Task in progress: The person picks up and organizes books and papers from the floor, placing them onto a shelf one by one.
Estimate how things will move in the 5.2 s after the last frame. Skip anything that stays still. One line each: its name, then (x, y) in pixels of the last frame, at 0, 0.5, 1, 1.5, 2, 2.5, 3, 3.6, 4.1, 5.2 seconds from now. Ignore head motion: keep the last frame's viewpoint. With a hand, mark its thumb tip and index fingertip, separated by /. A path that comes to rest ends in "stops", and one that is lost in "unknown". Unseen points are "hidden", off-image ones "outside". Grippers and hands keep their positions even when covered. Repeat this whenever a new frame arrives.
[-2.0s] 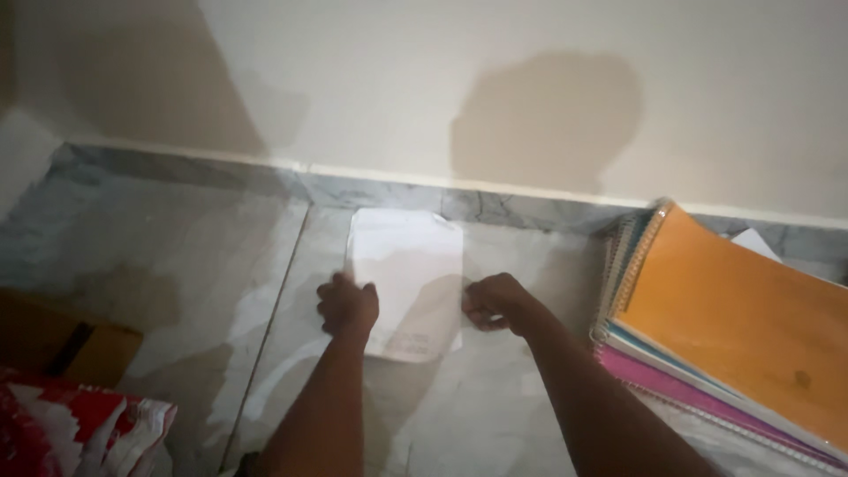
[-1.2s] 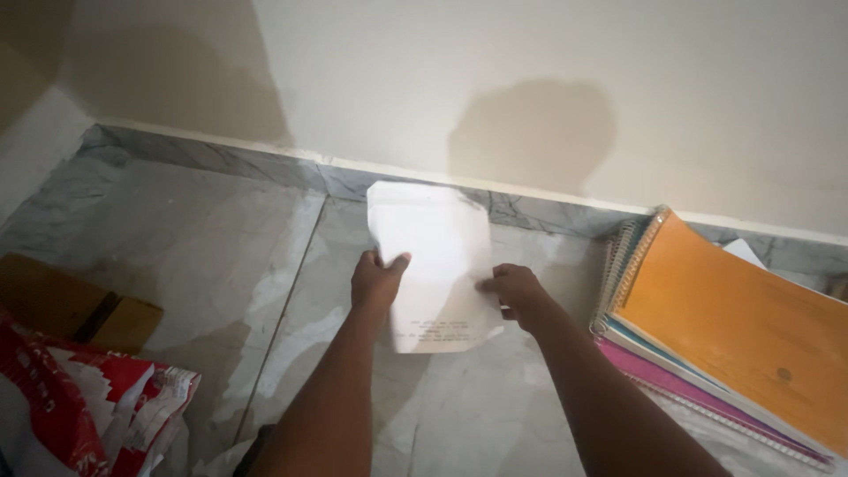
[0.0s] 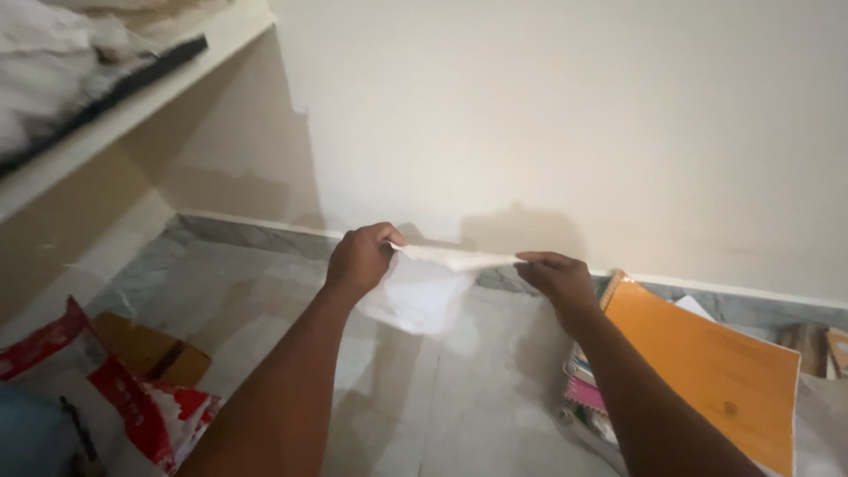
white printed paper sheets: (435, 281) (468, 221) (428, 207) (354, 132) (246, 35) (167, 33) (198, 52) (184, 52) (162, 26) (162, 26)
left hand: (392, 247)/(399, 244) (323, 187)/(342, 199) (341, 136)/(357, 111) (230, 45)/(251, 9) outside outside (23, 23)/(21, 23) (54, 38)/(60, 43) outside/(277, 2) (622, 274)/(614, 284)
right hand: (526, 267)/(522, 262) (568, 225)/(564, 215) (561, 175)/(545, 165) (471, 131)/(459, 119) (330, 8)/outside (213, 52)/(214, 28) (267, 61)/(262, 61) (141, 33)/(184, 59) (368, 48)/(365, 36) (712, 296)/(710, 304)

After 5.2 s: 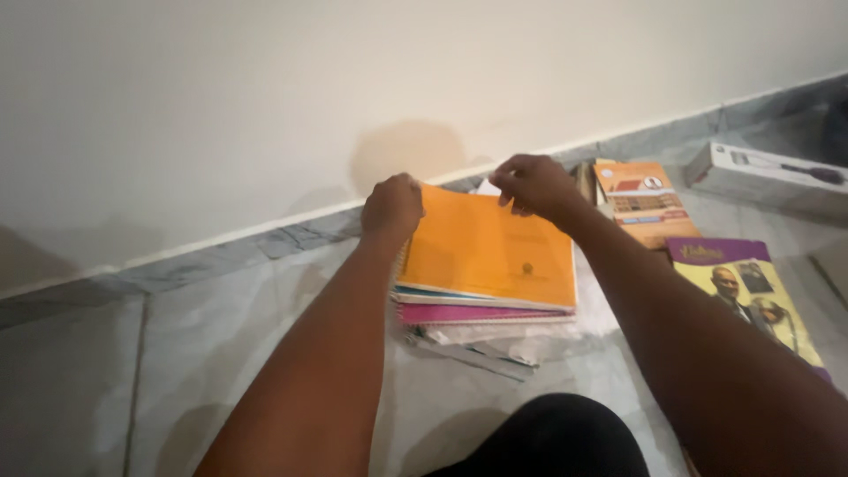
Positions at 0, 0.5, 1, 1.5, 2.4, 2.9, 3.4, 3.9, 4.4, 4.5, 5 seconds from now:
orange spiral notebook: (488, 248) (482, 247) (479, 255) (476, 219) (367, 99) outside (194, 31) (124, 13) outside outside outside
left hand: (416, 183)/(416, 196) (432, 248)/(405, 234) (429, 236)/(414, 229) (403, 198)/(397, 186) (210, 91)/(204, 79) outside outside outside outside unknown
right hand: (496, 179)/(500, 186) (524, 253)/(545, 231) (518, 251)/(548, 225) (548, 207)/(565, 226) (453, 149)/(448, 122) (344, 36)/(343, 8) (202, 60)/outside (89, 27)/outside outside outside outside

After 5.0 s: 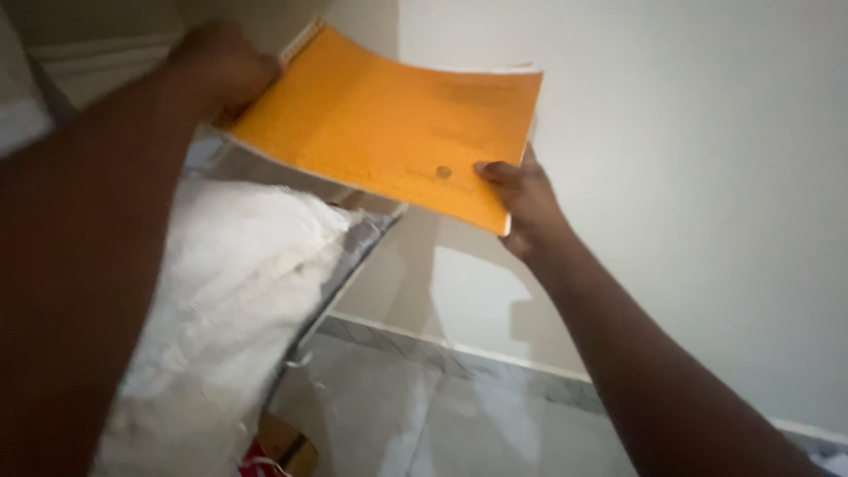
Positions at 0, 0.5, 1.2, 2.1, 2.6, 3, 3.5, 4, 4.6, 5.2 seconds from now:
orange spiral notebook: (391, 133) (272, 72) (264, 107) (309, 125) stops
blue Income Tax spiral book: outside outside outside outside outside outside outside (821, 450) stops
left hand: (288, 75)/(269, 61) (231, 106)/(216, 87) (267, 169)/(278, 164) (291, 142)/(294, 137) (504, 166)/(503, 169) (702, 225)/(699, 236) (737, 356)/(735, 363) (698, 409)/(676, 391) (699, 421)/(670, 412) (692, 409)/(662, 404)
right hand: (477, 169)/(489, 122) (336, 89)/(356, 57) (336, 124)/(338, 127) (366, 150)/(374, 144) (562, 173)/(560, 186) (785, 209)/(783, 231) outside (842, 460)/outside (824, 474)/outside (807, 471)/(844, 455)

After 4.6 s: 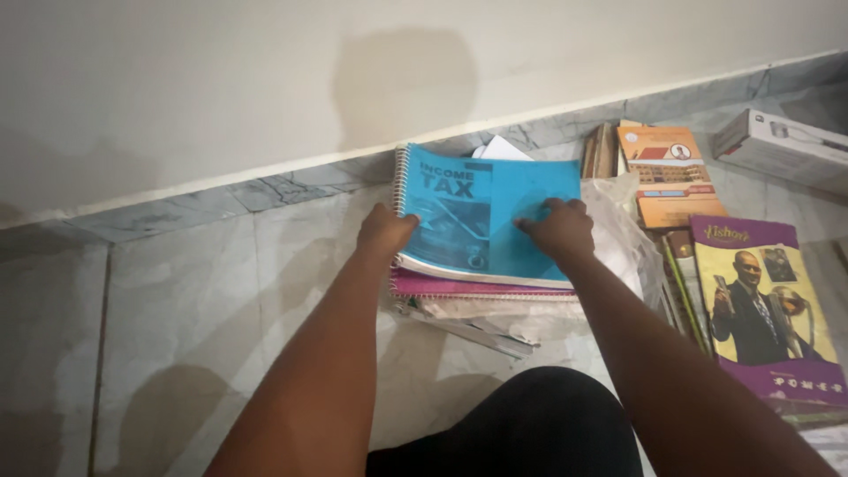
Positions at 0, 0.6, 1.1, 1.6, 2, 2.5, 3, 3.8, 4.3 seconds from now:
blue Income Tax spiral book: (490, 216) (491, 212) (491, 214) (493, 212) (493, 212) (486, 204) (430, 179) (285, 96) outside
left hand: (418, 219)/(398, 219) (411, 210)/(390, 214) (412, 217)/(411, 230) (408, 219)/(394, 224) (416, 225)/(408, 219) (404, 218)/(398, 206) (333, 194)/(335, 184) (166, 113)/(176, 97) outside
right hand: (514, 224)/(545, 204) (502, 229)/(530, 200) (503, 230)/(529, 201) (508, 225)/(529, 202) (506, 226)/(526, 203) (512, 220)/(550, 195) (514, 203)/(508, 205) (432, 155)/(436, 119) (198, 16)/(203, 25)

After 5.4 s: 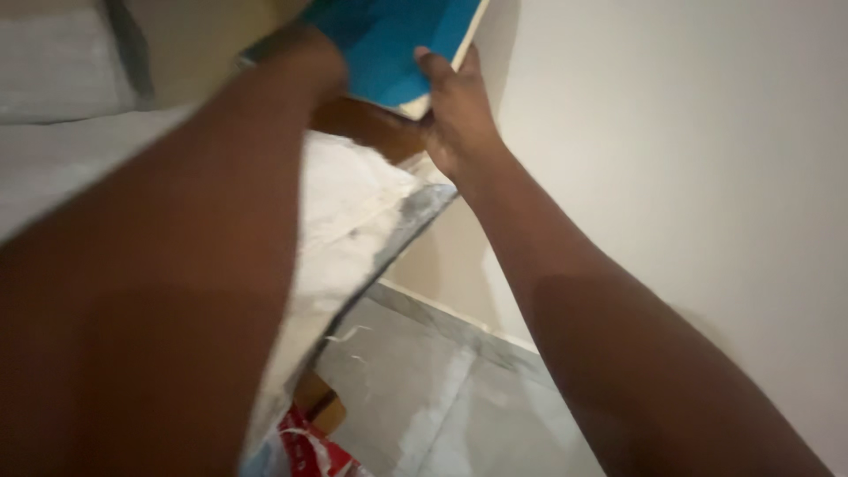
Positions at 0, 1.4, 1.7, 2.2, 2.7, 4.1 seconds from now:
blue Income Tax spiral book: (384, 46) (373, 81) stops
left hand: (413, 114)/(401, 106) (329, 117)/(329, 119) (393, 114)/(398, 115) (494, 156)/(496, 165) (721, 276)/(705, 281) outside
right hand: (421, 46)/(439, 24) (425, 150)/(420, 119) (499, 156)/(490, 139) (629, 224)/(623, 203) outside outside

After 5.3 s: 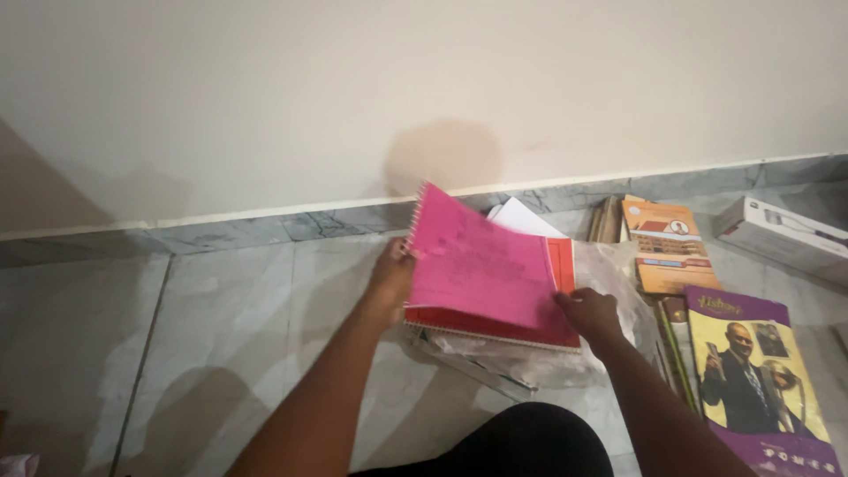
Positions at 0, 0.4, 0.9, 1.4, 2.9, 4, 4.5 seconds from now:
pink spiral notebook: (484, 265) (457, 208) (320, 95) outside outside outside outside
left hand: (419, 247)/(420, 244) (368, 204)/(370, 188) (186, 90)/(179, 63) outside outside outside outside
right hand: (553, 292)/(569, 298) (541, 238)/(531, 231) (477, 126)/(455, 130) (359, 65)/(337, 69) outside outside outside

